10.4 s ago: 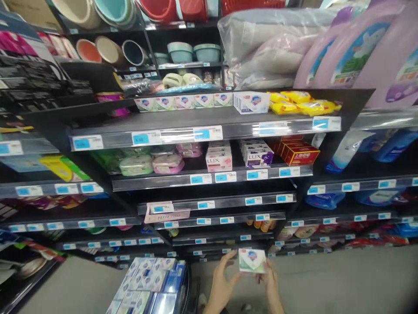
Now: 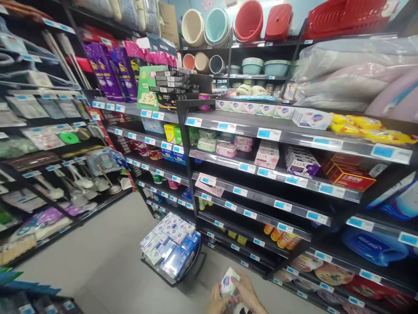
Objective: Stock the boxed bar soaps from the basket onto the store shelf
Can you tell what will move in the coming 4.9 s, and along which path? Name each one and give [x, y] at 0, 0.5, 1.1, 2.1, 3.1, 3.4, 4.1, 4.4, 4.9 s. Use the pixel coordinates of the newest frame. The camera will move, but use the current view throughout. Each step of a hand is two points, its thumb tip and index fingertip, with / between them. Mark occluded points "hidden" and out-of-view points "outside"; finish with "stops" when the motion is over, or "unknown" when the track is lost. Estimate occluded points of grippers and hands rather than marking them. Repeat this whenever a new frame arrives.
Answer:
white and green soap box: [229, 282] [223, 280] [228, 278] [174, 246] [163, 239] [145, 246] [168, 236] [184, 233] [211, 244]
right hand: [230, 275]/[232, 274] [226, 272]/[228, 267] [232, 272]/[230, 269] [172, 236]/[181, 233] [157, 246]/[169, 233] [171, 234]/[172, 233] [175, 236]/[175, 230] [194, 232]/[185, 233] [205, 251]/[215, 241]

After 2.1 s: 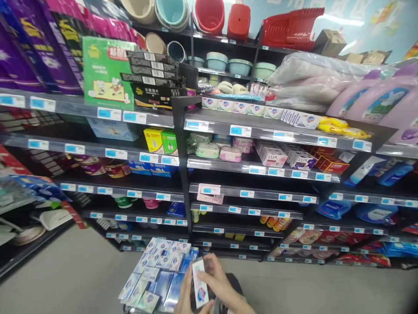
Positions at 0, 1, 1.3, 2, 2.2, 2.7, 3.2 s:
white and green soap box: [200, 283] [186, 283] [167, 306] [194, 275] [213, 263] [251, 262] [276, 273]
left hand: [203, 296]/[190, 266] [182, 299]/[177, 276] outside/[179, 285] [199, 283]/[192, 261] [212, 273]/[208, 247] [239, 281]/[250, 287] [270, 269]/[264, 266]
right hand: [198, 274]/[202, 262] [184, 296]/[190, 270] [200, 272]/[198, 269] [206, 273]/[198, 263] [227, 257]/[212, 262] [250, 273]/[252, 256] [282, 261]/[275, 273]

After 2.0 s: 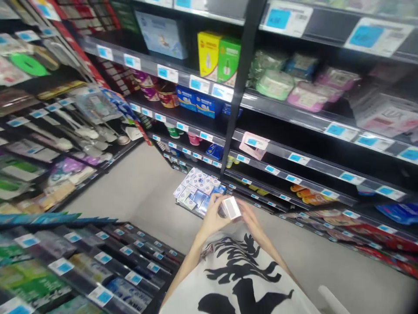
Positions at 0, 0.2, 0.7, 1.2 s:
white and green soap box: [230, 208] [249, 206] [286, 222] [308, 240]
left hand: [233, 214]/[230, 197] [245, 212]/[246, 193] [270, 230]/[281, 239] [304, 235]/[297, 229]
right hand: [242, 211]/[234, 200] [264, 208]/[246, 205] [284, 230]/[288, 217] [319, 234]/[305, 238]

